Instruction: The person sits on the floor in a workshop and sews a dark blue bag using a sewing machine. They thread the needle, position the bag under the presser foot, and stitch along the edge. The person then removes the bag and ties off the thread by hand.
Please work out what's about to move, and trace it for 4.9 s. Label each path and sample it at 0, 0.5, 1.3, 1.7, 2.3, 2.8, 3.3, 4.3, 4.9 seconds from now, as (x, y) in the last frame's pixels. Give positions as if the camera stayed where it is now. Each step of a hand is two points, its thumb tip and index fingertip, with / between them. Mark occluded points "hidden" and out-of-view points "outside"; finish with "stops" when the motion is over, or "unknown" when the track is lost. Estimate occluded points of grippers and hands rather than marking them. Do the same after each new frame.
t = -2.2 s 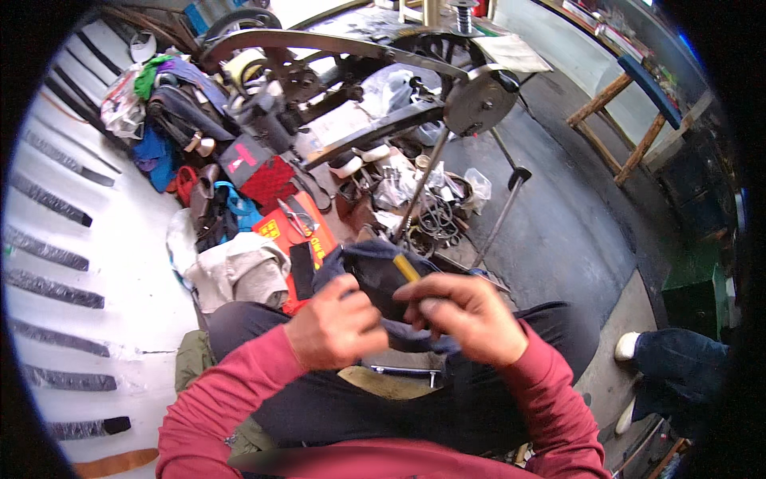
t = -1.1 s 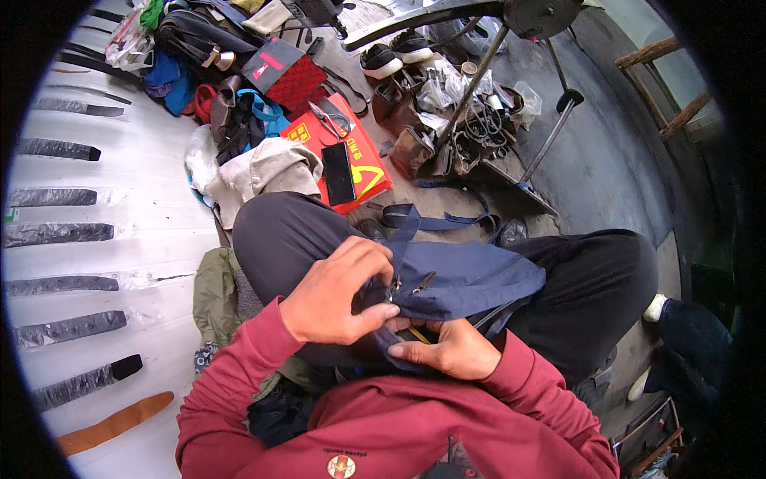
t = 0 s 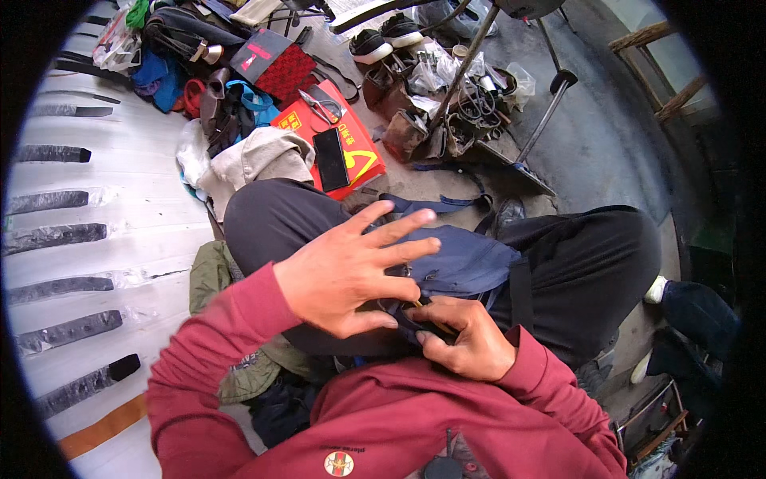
dark blue bag: (455, 268) (445, 255) (436, 256) (437, 255) (438, 256) (435, 256) (434, 249) (438, 249) (459, 267)
black and yellow strip: (440, 326) (438, 301) (427, 300) (430, 300) hidden hidden hidden (442, 298) (466, 334)
left hand: (385, 318)/(407, 296) (413, 321)/(402, 298) (398, 314)/(402, 296) (401, 316)/(401, 302) (401, 316)/(402, 305) (401, 317)/(404, 305) (397, 312)/(402, 304) (398, 311)/(403, 285) (416, 343)/(413, 327)
right hand: (427, 340)/(409, 315) (438, 320)/(426, 319) (424, 338)/(419, 320) (426, 324)/(418, 320) (419, 320)/(416, 318) (419, 316)/(414, 322) (424, 311)/(419, 304) (423, 308)/(424, 303) (442, 345)/(444, 339)

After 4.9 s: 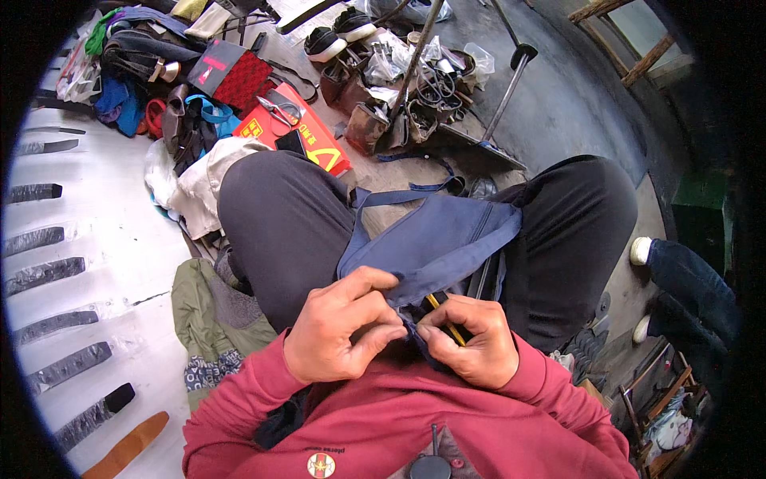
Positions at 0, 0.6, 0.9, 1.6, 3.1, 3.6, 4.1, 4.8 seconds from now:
black and yellow strip: (448, 320) (450, 322) (452, 324) hidden (415, 329) (412, 330) (408, 325) (409, 318)
left hand: (397, 335)/(391, 319) (405, 334)/(415, 320) (400, 334)/(406, 323) (395, 334)/(407, 323) (391, 336)/(402, 326) (392, 335)/(401, 327) (389, 339)/(404, 336) (396, 334)/(397, 312)

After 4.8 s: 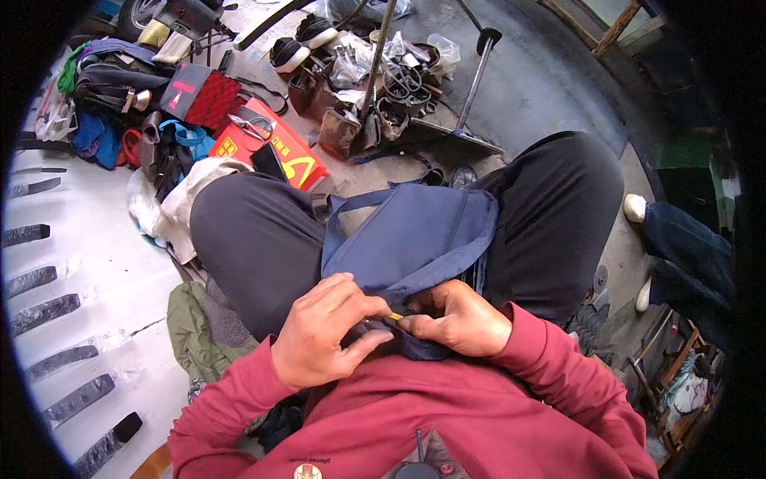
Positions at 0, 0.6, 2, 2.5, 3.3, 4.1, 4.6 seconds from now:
black and yellow strip: (396, 317) hidden (399, 312) (403, 304) (408, 314) (412, 311) (417, 309)
left hand: (385, 335)/(382, 313) (388, 337)/(394, 322) (375, 308)/(387, 303) (396, 322)/(395, 314) (395, 330)/(393, 314) (392, 328)/(393, 313) (390, 325)/(393, 310)
right hand: (403, 326)/(402, 322) (407, 326)/(390, 308) (407, 329)/(410, 327) (411, 320)/(416, 320) (417, 304)/(420, 309) (411, 329)/(412, 316) (418, 326)/(422, 312)

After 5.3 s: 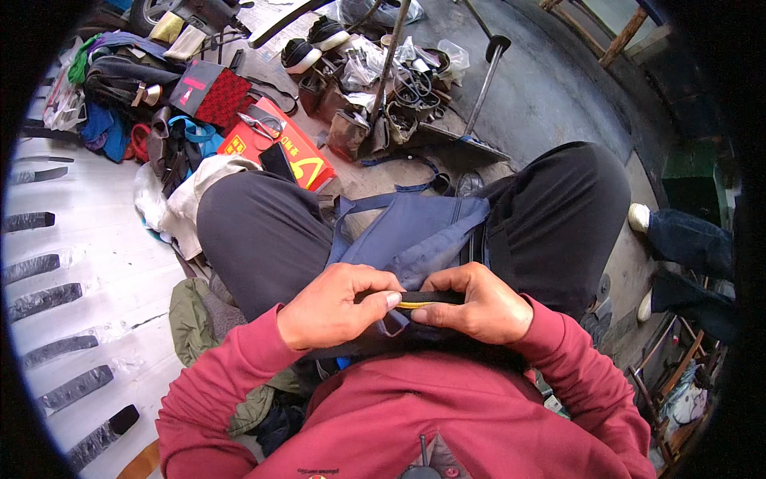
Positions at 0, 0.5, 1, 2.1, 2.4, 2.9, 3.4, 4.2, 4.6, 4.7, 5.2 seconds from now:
black and yellow strip: (419, 299) (420, 296) (426, 299) (421, 308) (425, 301) (427, 311) (429, 311) (427, 321) (430, 322) (431, 319) (421, 327)
left hand: (396, 304)/(398, 303) (391, 300)/(401, 299) (400, 305)/(406, 301) (389, 318)/(395, 313) (400, 313)/(400, 310) (402, 323)/(403, 316) (401, 328)/(403, 315) (398, 336)/(406, 324) stops
right hand: (418, 317)/(422, 313) (419, 313)/(417, 315) (417, 312)/(419, 315) (416, 320)/(416, 319) (420, 314)/(419, 313) (457, 305)/(444, 292) (444, 319)/(435, 306) (444, 335)/(439, 323) (452, 331)/(443, 317) (454, 326)/(445, 310) (442, 326)/(440, 313)

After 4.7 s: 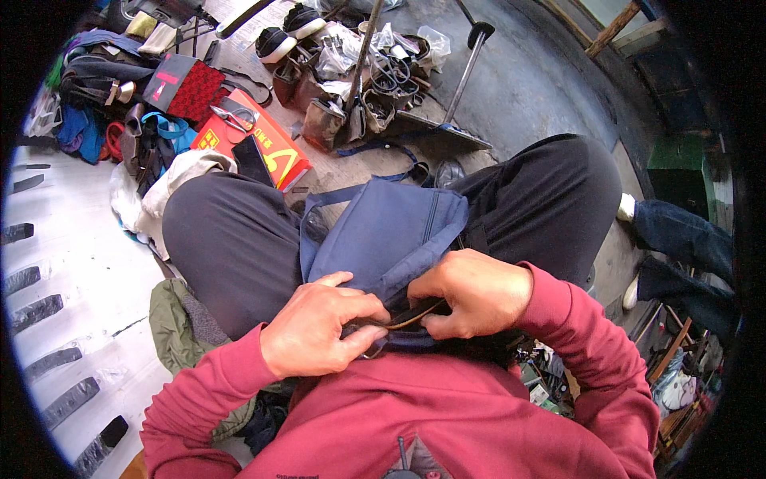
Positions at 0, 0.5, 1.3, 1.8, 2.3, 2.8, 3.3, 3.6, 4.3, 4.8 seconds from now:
black and yellow strip: (410, 317) (401, 326) (419, 327) (403, 321) (404, 327) (402, 322) (403, 327) (406, 324) (403, 332) (400, 329)
right hand: (436, 324)/(426, 308) (423, 325)/(420, 311) (421, 320)/(413, 324) (420, 318)/(420, 311) (422, 336)/(412, 323) (421, 330)/(410, 316) (429, 326)/(423, 314) (431, 324)/(414, 313) (415, 329)/(419, 323) (410, 326)/(404, 323)

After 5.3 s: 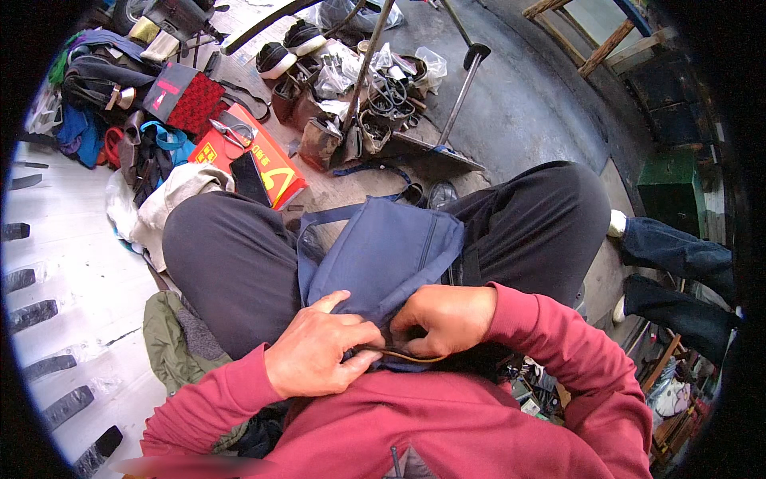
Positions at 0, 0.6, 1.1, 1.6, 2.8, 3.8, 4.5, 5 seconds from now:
black and yellow strip: (409, 356) (402, 353) (394, 339) (391, 338) (400, 332) (401, 326) (388, 329) (393, 330)
left hand: (373, 357)/(376, 348) (370, 353)/(375, 344) (370, 351)/(371, 342) (369, 350)/(371, 340) (373, 348)/(376, 338) (375, 334)/(384, 320) (357, 334)/(376, 320) (360, 331)/(365, 334)
right hand: (410, 348)/(404, 344) (416, 346)/(403, 346) (408, 347)/(395, 330) (400, 352)/(401, 335) (403, 345)/(406, 330) (400, 343)/(403, 335) (391, 345)/(391, 336) (396, 343)/(395, 342)

